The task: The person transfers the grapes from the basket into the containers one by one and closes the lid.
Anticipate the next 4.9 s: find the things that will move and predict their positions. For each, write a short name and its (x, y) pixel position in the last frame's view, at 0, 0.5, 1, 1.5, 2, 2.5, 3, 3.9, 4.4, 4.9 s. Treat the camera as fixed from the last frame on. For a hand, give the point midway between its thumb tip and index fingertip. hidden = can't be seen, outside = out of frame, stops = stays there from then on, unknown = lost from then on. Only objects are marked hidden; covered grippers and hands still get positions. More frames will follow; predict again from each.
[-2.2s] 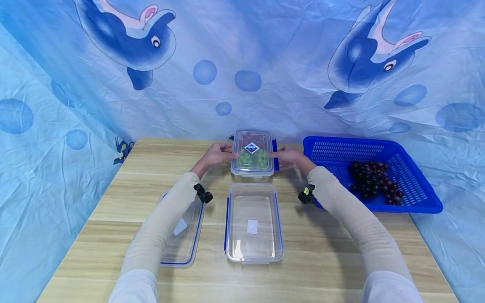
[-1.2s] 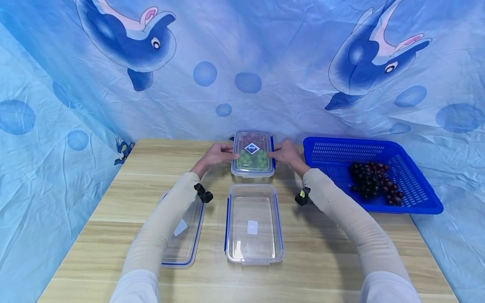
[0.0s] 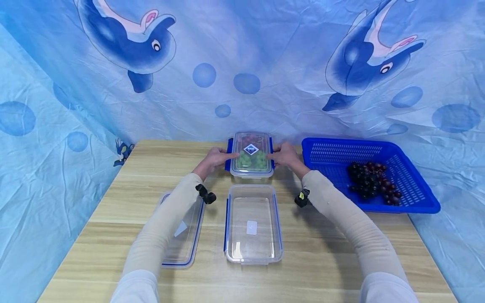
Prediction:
left hand: (230, 154) (232, 155) (232, 156) (231, 153) (229, 147) (230, 177) (228, 225) (231, 246) (231, 244) unknown
right hand: (264, 155) (265, 155) (264, 155) (264, 155) (271, 150) (276, 156) (286, 165) (341, 161) (377, 158) (383, 167)

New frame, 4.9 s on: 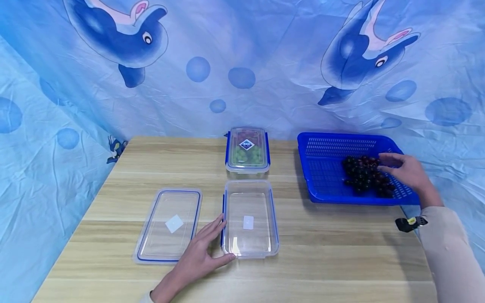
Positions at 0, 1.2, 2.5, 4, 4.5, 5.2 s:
bunch of red grapes: (381, 178) (375, 172) (382, 171) (314, 158) (268, 182) (243, 202)
right hand: (377, 162) (375, 174) (386, 167) (319, 151) (271, 175) (237, 196)

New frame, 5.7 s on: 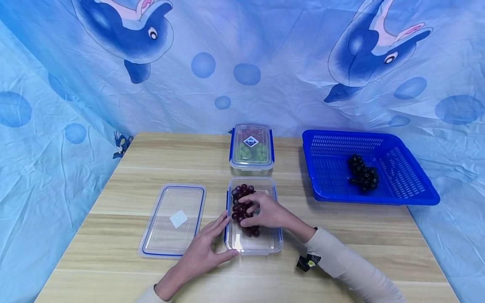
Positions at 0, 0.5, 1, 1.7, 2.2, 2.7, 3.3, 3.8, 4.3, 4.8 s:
right hand: (235, 214) (236, 218) (245, 207) (313, 169) (357, 159) (367, 164) (366, 169) (363, 173) (367, 172) (372, 167)

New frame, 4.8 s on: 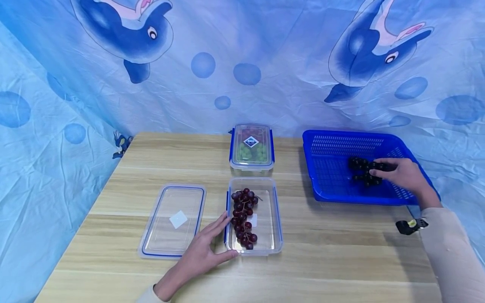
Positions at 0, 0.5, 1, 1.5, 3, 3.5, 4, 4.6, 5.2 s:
bunch of black grapes: (368, 171) (366, 163) (347, 153) (309, 167) (267, 208) (263, 222) (261, 218) stops
right hand: (372, 167) (372, 157) (355, 147) (315, 161) (263, 205) (258, 219) (255, 215) (258, 222) (262, 214)

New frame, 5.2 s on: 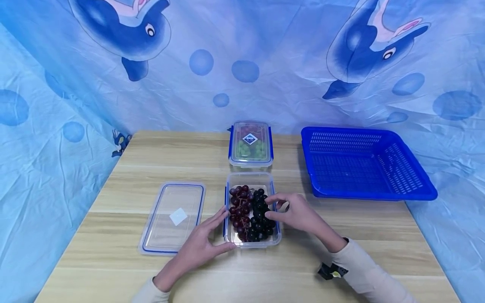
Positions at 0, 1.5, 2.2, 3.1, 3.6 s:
clear lid with white diamond label: (177, 218) (177, 218) (177, 217) (198, 182) (231, 162)
left hand: (227, 230) (146, 203) (147, 212) (166, 179) (201, 161)
right hand: (262, 210) (194, 215) (191, 218) (220, 180) (251, 163)

